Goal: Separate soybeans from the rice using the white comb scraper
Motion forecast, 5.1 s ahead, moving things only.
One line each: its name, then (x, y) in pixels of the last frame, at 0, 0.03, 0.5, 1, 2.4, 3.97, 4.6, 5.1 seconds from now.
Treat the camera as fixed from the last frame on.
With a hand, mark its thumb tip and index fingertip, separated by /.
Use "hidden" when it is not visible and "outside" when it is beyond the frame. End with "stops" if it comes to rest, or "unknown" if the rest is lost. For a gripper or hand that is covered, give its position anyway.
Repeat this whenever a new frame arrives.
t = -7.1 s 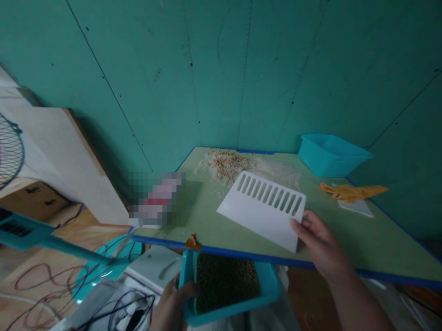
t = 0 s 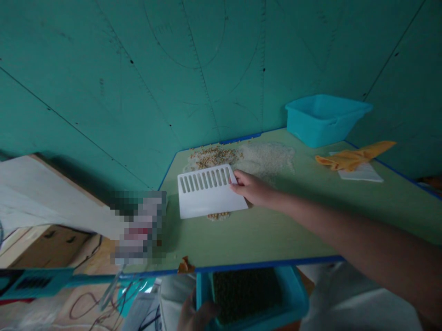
white comb scraper: (210, 191) (210, 192) (207, 196) (202, 205) (209, 215) (242, 186) (239, 195) (238, 197)
teal tub of green beans: (250, 294) (250, 295) (248, 296) (247, 297) (239, 298) (256, 297) stops
small bunch of soybeans: (219, 216) (219, 217) (218, 221) (214, 231) (208, 244) hidden hidden hidden
small bunch of soybeans: hidden hidden hidden hidden hidden (220, 226) (221, 235) (224, 242)
left hand: (215, 303)/(215, 282) (215, 303)/(215, 282) (214, 302)/(210, 294) (215, 301)/(212, 293) (207, 304)/(206, 293) (226, 300)/(225, 283) unknown
right hand: (230, 188)/(233, 187) (230, 188)/(232, 187) (227, 192)/(229, 192) (223, 199)/(226, 198) (233, 209)/(230, 204) (259, 175)/(259, 177) (255, 181)/(256, 182) (254, 183)/(256, 185)

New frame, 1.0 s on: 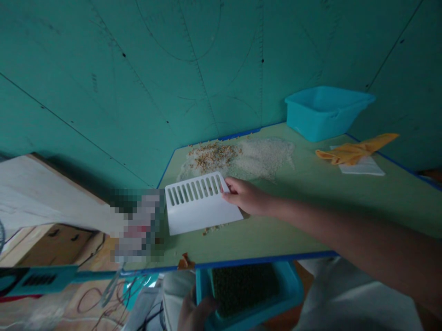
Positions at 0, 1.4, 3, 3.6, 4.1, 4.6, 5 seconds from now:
white comb scraper: (201, 203) (208, 214) (241, 184) (237, 192) (237, 195) (236, 204) (237, 210)
small bunch of soybeans: (213, 229) (208, 243) hidden hidden hidden hidden hidden
small bunch of soybeans: hidden hidden (220, 223) (221, 232) (223, 240) (225, 245) (229, 250)
left hand: (216, 297)/(213, 289) (208, 299)/(207, 289) (226, 296)/(225, 279) unknown
right hand: (222, 197)/(225, 196) (232, 207)/(229, 203) (258, 172)/(258, 174) (254, 178)/(255, 179) (253, 181)/(255, 182) (252, 186)/(253, 187) (251, 190)/(252, 190)

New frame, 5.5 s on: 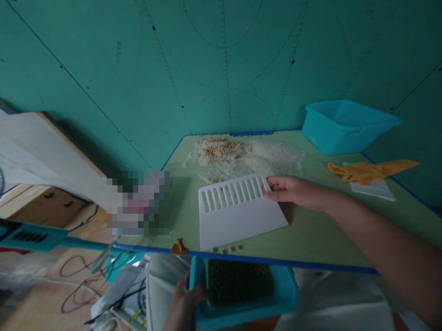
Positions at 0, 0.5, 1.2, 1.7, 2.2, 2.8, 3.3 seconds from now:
white comb scraper: (239, 211) (242, 219) (242, 226) (245, 195) (247, 202) (246, 215) (240, 219)
small bunch of soybeans: hidden hidden hidden (216, 231) (216, 236) (218, 253) hidden
right hand: (261, 199)/(257, 196) (270, 219)/(261, 213) (274, 231)/(267, 224) (270, 194)/(264, 188) (270, 197)/(263, 192) (272, 208)/(266, 204) (270, 222)/(265, 214)

